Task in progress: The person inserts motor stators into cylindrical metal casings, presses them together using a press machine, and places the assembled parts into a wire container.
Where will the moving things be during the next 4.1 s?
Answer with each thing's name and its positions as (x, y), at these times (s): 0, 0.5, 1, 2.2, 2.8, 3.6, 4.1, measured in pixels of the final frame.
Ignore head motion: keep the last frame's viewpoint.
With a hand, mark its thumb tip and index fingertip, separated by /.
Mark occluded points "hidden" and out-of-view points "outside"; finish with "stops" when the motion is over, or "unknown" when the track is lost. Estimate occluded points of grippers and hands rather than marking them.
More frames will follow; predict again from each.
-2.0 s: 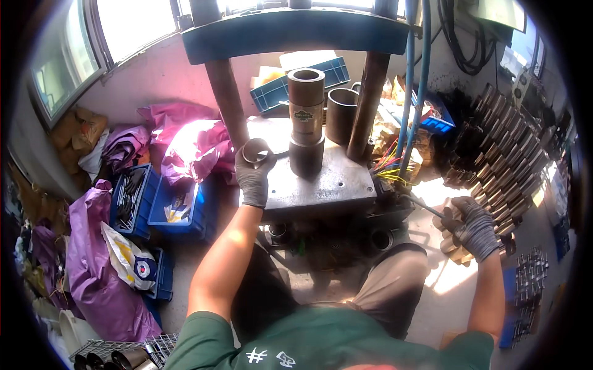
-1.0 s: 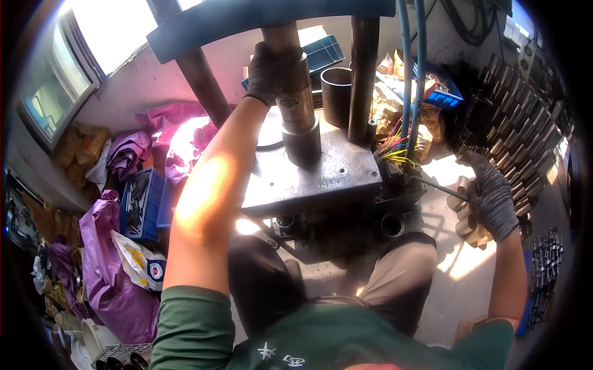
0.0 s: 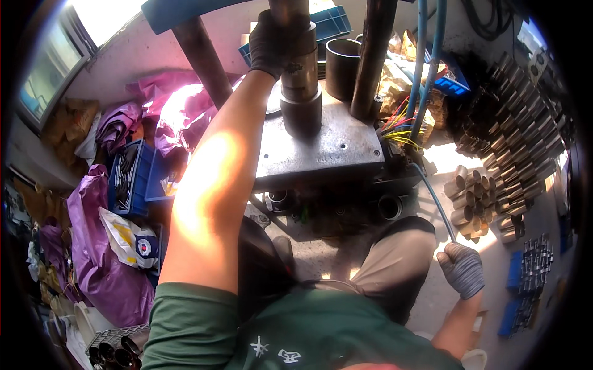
short thin-walled metal tube: (290, 12) (289, 19) (293, 25) (294, 34) (290, 28) hidden hidden
press lever with ball knob: (437, 203) (435, 200) (437, 202) (454, 136) (453, 138) (456, 145) (443, 180)
left hand: (311, 23)/(281, 18) (315, 27)/(284, 23) (312, 34)/(286, 30) (313, 47)/(287, 30) (305, 36)/(297, 27) (304, 64)/(306, 54) (310, 62)/(302, 59)
right hand: (440, 256)/(448, 259) (439, 255)/(448, 258) (440, 255)/(449, 258) (478, 81)/(478, 61) (467, 73)/(477, 76) (471, 89)/(479, 99) (450, 213)/(456, 191)

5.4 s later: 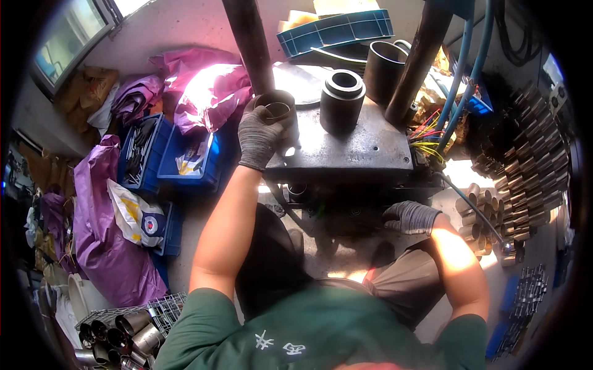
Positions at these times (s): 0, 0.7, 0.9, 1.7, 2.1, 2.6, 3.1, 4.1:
steel casing with green label: (277, 115) (283, 102) (285, 105) (159, 211) hidden hidden hidden hidden
thick-walled steel pressing cylinder: (344, 84) (344, 84) (344, 84) (344, 84) (344, 84) (344, 84) (347, 85) (337, 123)
wide black support cylinder: (341, 109) (341, 109) (341, 109) (341, 109) (341, 109) (341, 109) (349, 97) (368, 134)
left hand: (291, 123)/(281, 118) (302, 122)/(283, 120) (300, 123)/(277, 123) (140, 226)/(148, 222) (137, 160)/(141, 159) (316, 117)/(319, 119) (312, 119)/(312, 103) (343, 125)/(337, 106)
right hand: (386, 227)/(385, 217) (383, 229)/(382, 218) (382, 227)/(380, 216) (388, 219)/(384, 209) (385, 217)/(382, 207) (368, 140)/(361, 118) (327, 108)/(333, 86) (390, 123)/(398, 108)

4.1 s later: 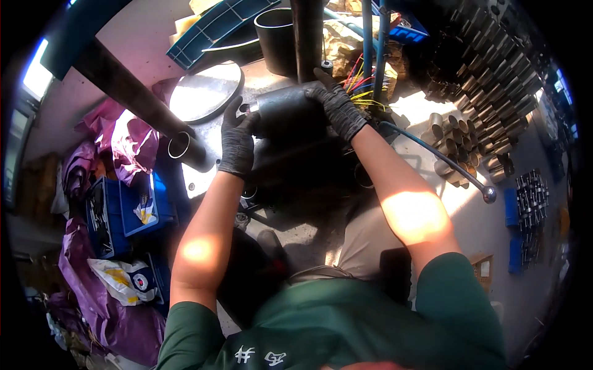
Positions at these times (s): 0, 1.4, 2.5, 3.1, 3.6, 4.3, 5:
thick-walled steel pressing cylinder: (252, 116) (245, 147) (285, 128) (286, 119) (314, 103) (297, 95) (297, 95)
wide black support cylinder: (289, 113) (252, 90) (244, 88) stops
motor stator with windings: hidden hidden hidden hidden (232, 148) (276, 163) (323, 164)
left hand: (258, 116)/(246, 98) (211, 148)/(206, 140) (264, 137)/(251, 117) (262, 131)/(247, 115) (194, 129)/(221, 123) (265, 174)/(265, 140) (228, 127)/(227, 114)
right hand: (308, 91)/(314, 71) (265, 103)/(258, 86) (300, 118)/(297, 117) (299, 113)/(299, 110) (325, 93)/(330, 91) (294, 144)/(289, 147) (333, 172)/(324, 160)

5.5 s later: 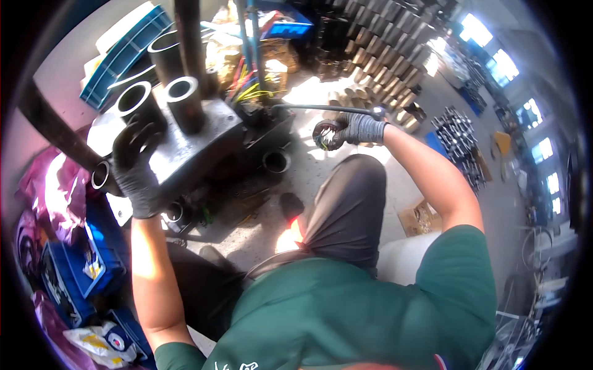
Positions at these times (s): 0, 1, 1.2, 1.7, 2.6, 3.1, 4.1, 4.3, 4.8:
motor stator with windings: (327, 135) (429, 281) (420, 275) hidden hidden hidden hidden hidden hidden
left hand: (146, 142)/(135, 124) (196, 170)/(194, 164) (197, 173)/(196, 168) (196, 167)/(194, 162) (132, 328)/(133, 324) outside outside outside outside
right hand: (334, 143)/(335, 136) (428, 282)/(432, 279) (423, 281)/(427, 277) (461, 233)/(463, 238) (234, 149)/(242, 140) (221, 173)/(219, 175) (220, 191)/(206, 178) (219, 194)/(207, 184) (232, 191)/(215, 184)

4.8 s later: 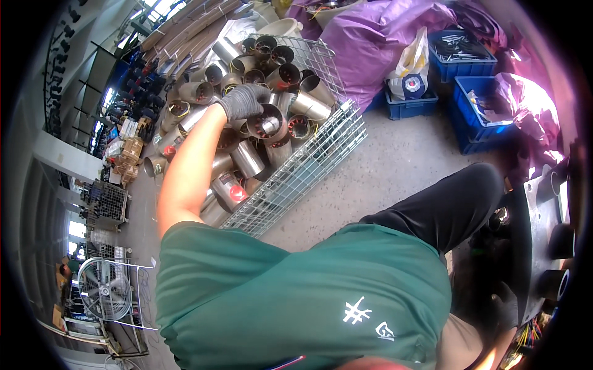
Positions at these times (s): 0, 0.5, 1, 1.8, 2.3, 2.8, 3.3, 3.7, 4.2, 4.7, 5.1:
steel casing with stator and yellow wires: (267, 123) (451, 73) (549, 284) (528, 328) (533, 324) hidden hidden hidden hidden hidden hidden
left hand: (259, 111)/(263, 104) (440, 58)/(443, 44) unknown
right hand: (492, 297)/(500, 283) (505, 286)/(519, 267) unknown

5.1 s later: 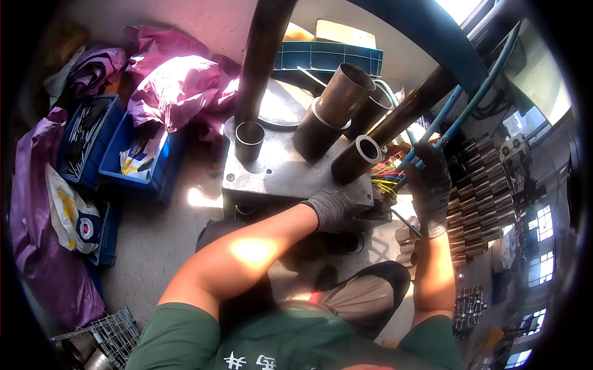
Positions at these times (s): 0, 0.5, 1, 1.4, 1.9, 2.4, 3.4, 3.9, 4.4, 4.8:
press lever with ball knob: (407, 225) (427, 240) (427, 207) (434, 212) (432, 214) (429, 214) (427, 234) (410, 225) (384, 211) (384, 211)
thick-walled steel pressing cylinder: (357, 159) (352, 153) (338, 178) (366, 99) (346, 39) (360, 50) (359, 53) (372, 59) (374, 61) (383, 62)
left hand: (350, 222)/(346, 213) (363, 168)/(351, 139) (347, 181)/(337, 158) (378, 128)/(362, 74) (361, 43)/(357, 23) (373, 59)/(372, 42) (357, 91)/(324, 47) (362, 112)/(332, 64) (360, 106)/(340, 68) (360, 107)/(340, 69)
right hand: (408, 165)/(419, 143) (456, 268)/(465, 259) (472, 193)/(480, 194) (470, 205)/(478, 206) (473, 206)/(479, 208) (474, 208)/(480, 210) (469, 249)/(481, 245) (399, 84)/(412, 78) (378, 51)/(407, 47) (390, 44)/(409, 54)

